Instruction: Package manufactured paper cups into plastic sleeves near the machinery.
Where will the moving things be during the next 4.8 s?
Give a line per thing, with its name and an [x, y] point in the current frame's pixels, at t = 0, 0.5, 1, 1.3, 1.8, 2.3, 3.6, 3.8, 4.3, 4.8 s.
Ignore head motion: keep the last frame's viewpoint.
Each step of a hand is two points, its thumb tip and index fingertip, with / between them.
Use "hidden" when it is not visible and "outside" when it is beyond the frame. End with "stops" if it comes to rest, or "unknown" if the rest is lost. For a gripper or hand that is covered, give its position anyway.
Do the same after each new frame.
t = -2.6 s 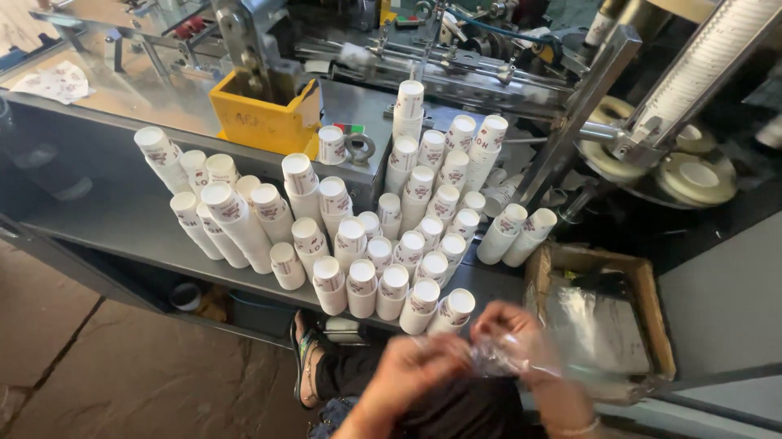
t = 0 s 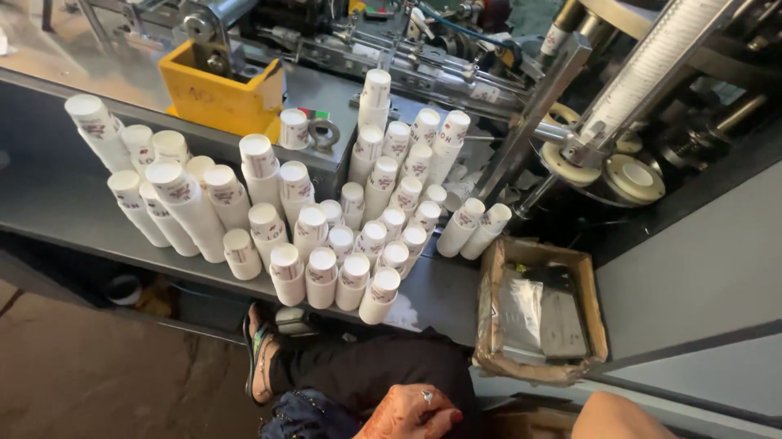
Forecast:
stack of white paper cups: [412, 244] [412, 244] [412, 244] [412, 244] [416, 245] [413, 306] [413, 316] [410, 332] [425, 423] [548, 424]
clear plastic sleeve: hidden hidden [515, 320] [459, 376] [432, 343] [441, 393] [458, 296] [436, 321] [421, 406] [544, 418]
left hand: [453, 418]/[449, 416] [435, 412]/[430, 407] [431, 381]/[431, 381] [451, 363]/[454, 358] [394, 338]/[392, 337] [411, 381]/[415, 377] [393, 320]/[395, 320] [383, 332]/[382, 332] [409, 369]/[414, 357] [433, 394]/[436, 390]

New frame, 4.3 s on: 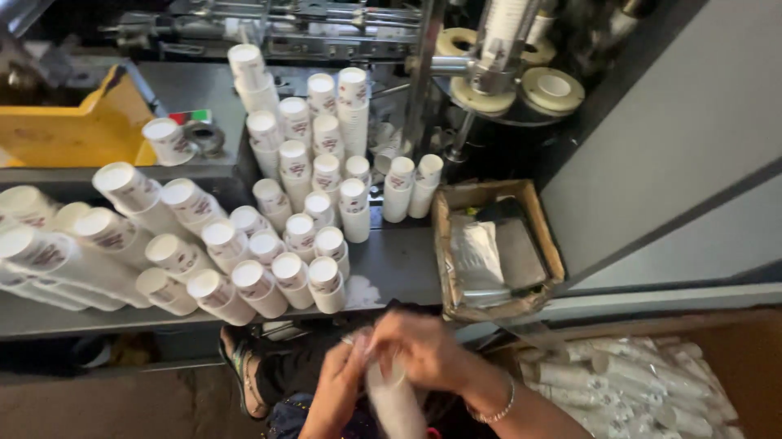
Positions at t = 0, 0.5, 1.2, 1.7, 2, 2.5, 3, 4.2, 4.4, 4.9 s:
stack of white paper cups: [395, 396] [514, 353] hidden hidden hidden hidden hidden hidden hidden hidden
stack of white paper cups: [354, 210] [354, 210] [354, 210] [354, 210] [340, 206] [348, 280] [346, 281] [376, 318] [387, 384] [401, 407]
clear plastic sleeve: [389, 380] [510, 347] hidden hidden hidden hidden hidden hidden hidden hidden
clear plastic sleeve: hidden hidden [472, 251] [423, 320] [406, 344] [414, 365] [397, 357] [376, 305] [385, 376] [402, 401]
left hand: [371, 345]/[375, 331] [400, 362]/[403, 357] [386, 337]/[390, 338] [404, 319]/[404, 318] [373, 328]/[373, 339] [396, 368]/[400, 364] [361, 340]/[366, 331] [356, 322]/[355, 317] [353, 321]/[354, 311] [408, 394]/[401, 377]
right hand: [384, 340]/[377, 334] [497, 367]/[506, 361] [477, 252]/[473, 247] [424, 328]/[426, 327] [353, 212]/[360, 201] [358, 281]/[366, 260] [405, 335]/[407, 344] [374, 288]/[370, 281] [373, 335]/[366, 334] [405, 391]/[412, 376]

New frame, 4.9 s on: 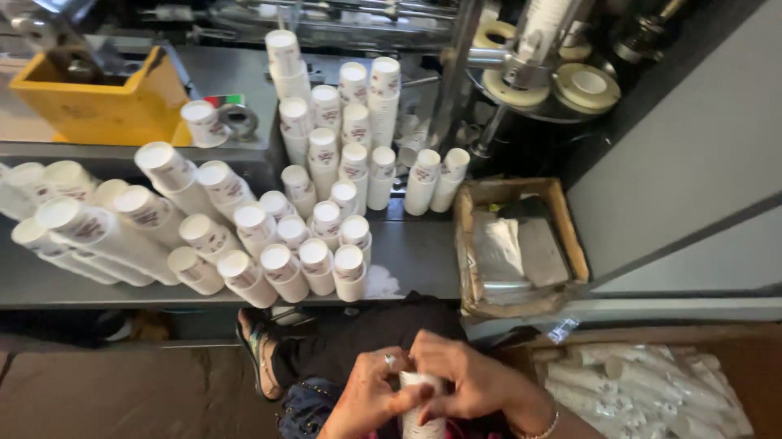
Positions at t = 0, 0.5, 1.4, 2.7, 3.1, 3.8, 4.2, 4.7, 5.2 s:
stack of white paper cups: [356, 234] [356, 234] [356, 234] [379, 274] [382, 279] [382, 279] [396, 280] [409, 360] [408, 378]
clear plastic sleeve: hidden hidden [499, 327] [404, 373] [430, 375] [429, 287] [428, 242] [405, 352] [408, 378]
left hand: [427, 390]/[420, 373] [417, 362]/[415, 362] [494, 344]/[493, 344] [373, 350]/[376, 351] [396, 352]/[399, 343] [412, 367]/[398, 372] [372, 290]/[376, 289] [376, 315]/[375, 305] [428, 382]/[419, 367]
right hand: [427, 386]/[434, 372] [581, 316]/[579, 305] [500, 289]/[493, 280] [388, 275]/[387, 252] [411, 365]/[402, 345] [398, 330]/[400, 332] [403, 256]/[396, 252] [391, 318]/[389, 316] [430, 396]/[438, 375]

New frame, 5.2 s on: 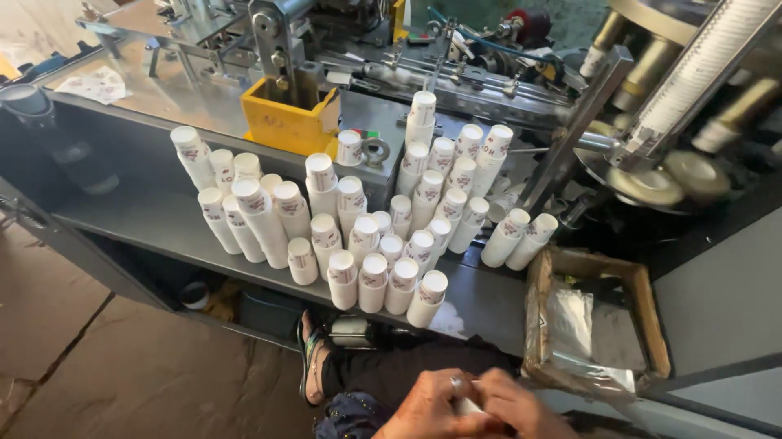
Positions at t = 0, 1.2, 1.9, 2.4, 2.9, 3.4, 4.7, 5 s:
stack of white paper cups: hidden hidden [491, 319] [465, 280] [469, 291] [459, 282] [466, 307] [459, 301]
right hand: [485, 434]/[496, 417] outside [502, 340]/[493, 309] [520, 277]/[515, 242] [447, 317]/[452, 281] [439, 310]/[450, 276] [461, 343]/[471, 327] [472, 324]/[471, 280]

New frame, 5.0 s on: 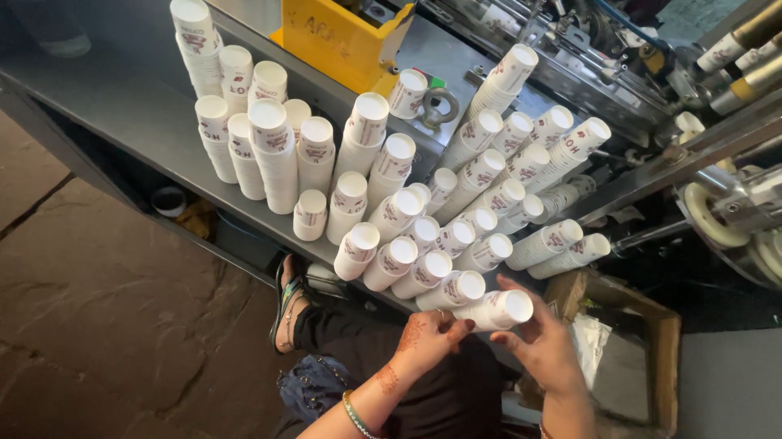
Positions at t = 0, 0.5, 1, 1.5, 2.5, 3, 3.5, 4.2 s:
stack of white paper cups: [491, 311] [470, 316] [483, 306] [483, 306] [483, 306] [483, 306] [487, 302] [457, 437]
short stack of white paper cups: hidden [514, 304] [499, 281] [514, 285] stops
clear plastic sleeve: hidden hidden hidden hidden [557, 410] [511, 418] [563, 333] [455, 422]
left hand: [470, 324]/[458, 337] [465, 321]/[460, 335] [446, 355]/[434, 369] [453, 371]/[439, 386] [494, 387]/[496, 381] [487, 402]/[475, 401] [458, 299]/[461, 299] [445, 348]/[445, 338]
right hand: [494, 336]/[505, 286] [493, 321]/[507, 286] [492, 293]/[503, 280] [567, 352]/[561, 339] [497, 390]/[489, 370] [479, 386]/[490, 380] [512, 294]/[513, 285] [458, 389]/[462, 385]

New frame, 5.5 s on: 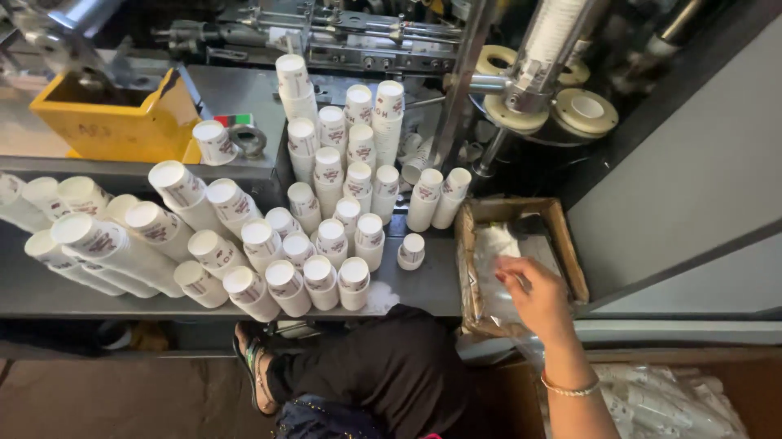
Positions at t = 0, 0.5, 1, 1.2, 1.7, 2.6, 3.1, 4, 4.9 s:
stack of white paper cups: [369, 240] [369, 240] [369, 240] [368, 237] [385, 288] [385, 288] [399, 308] [414, 402] hidden
clear plastic sleeve: [503, 287] [413, 342] [401, 364] [408, 384] [427, 385] [436, 351] [430, 280] [414, 396] hidden
left hand: [446, 411]/[455, 403] [360, 320]/[392, 337] [375, 332]/[368, 351] [393, 360]/[379, 368] [396, 384]/[409, 370] [404, 368]/[398, 365] [375, 317]/[376, 315] [429, 392]/[424, 370] [395, 360]/[398, 362]
right hand: [505, 274]/[505, 269] [443, 341]/[439, 338] [394, 257]/[396, 253] [372, 244]/[377, 225] [419, 313]/[416, 296] [400, 332]/[402, 337] [409, 286]/[401, 283] [430, 388]/[435, 372] [512, 270]/[504, 258]

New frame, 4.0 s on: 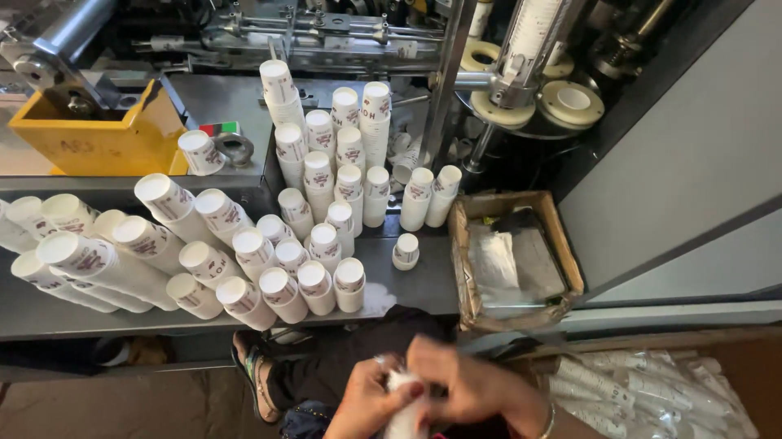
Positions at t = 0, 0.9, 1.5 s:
clear plastic sleeve: hidden [491, 262] [432, 330]
left hand: [421, 395]/[415, 373] [385, 365]/[388, 366] [415, 339]/[402, 317]
right hand: [420, 394]/[424, 377] [496, 264]/[488, 252] [438, 319]/[429, 311]

